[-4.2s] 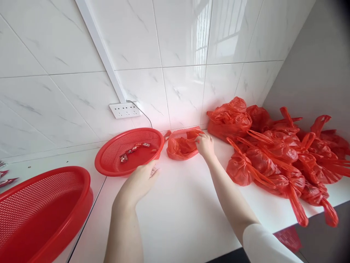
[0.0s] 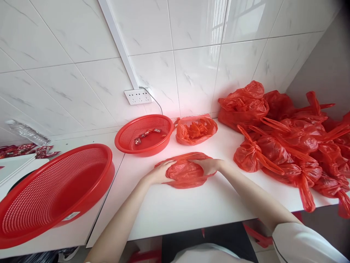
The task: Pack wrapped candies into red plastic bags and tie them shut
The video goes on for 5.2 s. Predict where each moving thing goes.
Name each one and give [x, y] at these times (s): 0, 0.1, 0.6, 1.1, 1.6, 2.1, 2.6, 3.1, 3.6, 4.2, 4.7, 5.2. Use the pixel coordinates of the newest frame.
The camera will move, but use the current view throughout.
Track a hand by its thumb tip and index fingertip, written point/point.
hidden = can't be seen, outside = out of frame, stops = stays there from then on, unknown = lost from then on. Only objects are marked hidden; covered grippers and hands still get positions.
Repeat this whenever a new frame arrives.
red plastic bag: [187, 171] [187, 171] [188, 172] [197, 178] stops
red plastic colander: [144, 135] [144, 135] [144, 135] [155, 125] [174, 119] [179, 124] [176, 123] [174, 121] [188, 122] [174, 119] [193, 120] [185, 118]
small red and white candy: hidden hidden hidden [163, 143] [177, 152] [191, 161] [197, 169] [197, 169] [197, 169] [197, 169] hidden hidden
candy in white-backed wrapper: hidden hidden hidden [175, 134] [185, 146] [185, 150] [183, 150] [183, 150] [189, 153] [197, 158] hidden hidden
dark red patterned candy: hidden hidden hidden [152, 135] [171, 148] [175, 150] [173, 151] [173, 150] [180, 152] [174, 150] [184, 155] [183, 159]
left hand: [174, 182]/[178, 162] [175, 177]/[177, 161] [153, 149]/[157, 149] [161, 157]/[164, 155] [175, 162]/[179, 156] [178, 164]/[183, 160] [178, 163]/[183, 160] [176, 162]/[178, 158] [182, 165]/[187, 162] [176, 162]/[178, 160] [183, 166]/[187, 162] [181, 164]/[184, 163]

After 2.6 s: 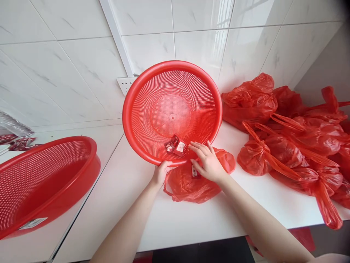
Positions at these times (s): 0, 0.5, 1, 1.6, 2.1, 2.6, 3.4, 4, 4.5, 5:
red plastic colander: [172, 114] [170, 112] [187, 113] [171, 109] [193, 111] [184, 108] [188, 108] [180, 106] [174, 110] [193, 111]
red plastic colander: [45, 185] [45, 185] [45, 185] [45, 185] [45, 185] [45, 185] [45, 185] [45, 185] [45, 185] [7, 199]
candy in white-backed wrapper: [180, 147] [180, 148] [186, 151] [196, 156] hidden hidden hidden hidden hidden hidden
dark red patterned candy: [169, 148] [168, 147] [177, 150] [170, 146] [181, 152] [179, 157] [189, 175] stops
left hand: [173, 162]/[179, 159] [171, 161]/[174, 156] [178, 165]/[183, 161] [171, 161]/[174, 158] [178, 166]/[184, 161] [176, 164]/[180, 162] [178, 165]/[183, 161] [172, 161]/[175, 158] [158, 151]/[168, 151] [108, 157]/[83, 161]
right hand: [193, 160]/[189, 147] [195, 156]/[192, 151] [189, 170]/[185, 150] [197, 152]/[194, 151] [188, 167]/[187, 148] [193, 161]/[187, 157] [189, 166]/[186, 148] [191, 165]/[188, 155] [204, 151]/[205, 143] [210, 147]/[216, 141]

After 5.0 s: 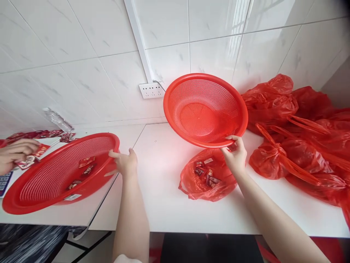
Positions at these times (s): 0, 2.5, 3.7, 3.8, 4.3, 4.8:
red plastic bag: [208, 176] [208, 176] [204, 157] [202, 164] [198, 161] [198, 158]
red plastic colander: [205, 111] [80, 162] stops
red plastic colander: [66, 172] [159, 127] stops
left hand: [131, 149]/[112, 151] [155, 150]/[146, 138] [213, 142]/[212, 124] [215, 139]/[217, 132] [192, 122]/[202, 130] [198, 126]/[209, 132]
right hand: [220, 145]/[226, 140] [153, 158]/[149, 150] [228, 128]/[223, 126] [216, 135]/[206, 127] [218, 119]/[216, 120] [218, 128]/[215, 122]

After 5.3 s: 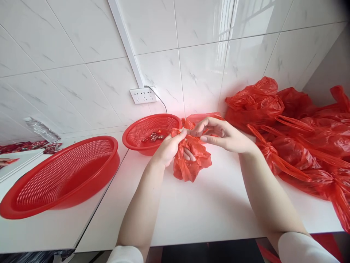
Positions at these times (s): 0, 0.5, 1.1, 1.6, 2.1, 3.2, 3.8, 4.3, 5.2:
red plastic bag: [190, 156] [190, 162] [194, 161] [196, 157] [204, 162] [339, 133] [332, 130] stops
red plastic bag: hidden hidden hidden hidden hidden hidden hidden [199, 130] [190, 134]
left hand: [189, 130]/[196, 132] [192, 134]/[195, 142] [188, 127]/[196, 122] [174, 136]/[178, 121] [176, 153]/[179, 148] unknown
right hand: [203, 141]/[199, 136] [197, 151]/[182, 127] [195, 132]/[193, 132] [218, 112]/[210, 122] [218, 128]/[227, 136] [342, 103]/[333, 99] [227, 122]/[225, 124] [205, 136]/[199, 137] [198, 130]/[198, 106]

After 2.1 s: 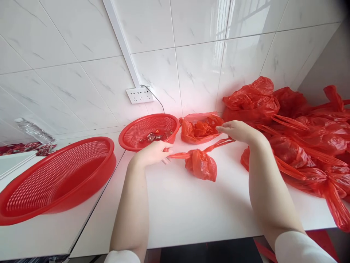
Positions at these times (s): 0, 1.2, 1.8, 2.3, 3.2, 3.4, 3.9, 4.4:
red plastic bag: [201, 163] [332, 133] [328, 130] stops
red plastic bag: hidden hidden hidden [197, 130] [187, 135] [179, 128] [196, 142] [186, 118]
right hand: [216, 128]/[224, 136] [335, 103]/[326, 99] [225, 122]/[222, 123] [203, 136]/[197, 137] [195, 130]/[195, 107] [202, 127]/[205, 116] [212, 119]/[217, 135] [207, 110]/[193, 114]

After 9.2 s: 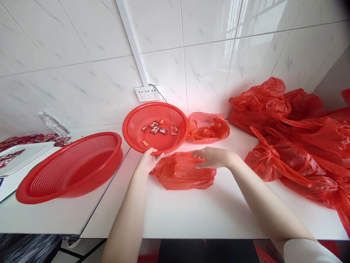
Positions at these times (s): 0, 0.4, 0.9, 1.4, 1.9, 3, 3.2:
red plastic colander: [156, 129] [160, 116] [160, 109] [177, 108] [167, 112] [177, 112] [174, 111]
red and gold candy: [145, 143] [156, 144] [171, 146] [176, 150] [182, 154] [191, 172] [191, 172]
left hand: [157, 149]/[156, 147] [162, 151]/[163, 150] [166, 153]/[167, 153] [176, 158]/[179, 155] [171, 155]/[171, 155] [175, 158]/[176, 157] [173, 157]/[174, 157]
right hand: [198, 166]/[192, 155] [193, 166]/[186, 158] [191, 147]/[189, 145] [180, 164]/[175, 150] [186, 156]/[176, 150] [181, 163]/[177, 157] [186, 147]/[181, 148]

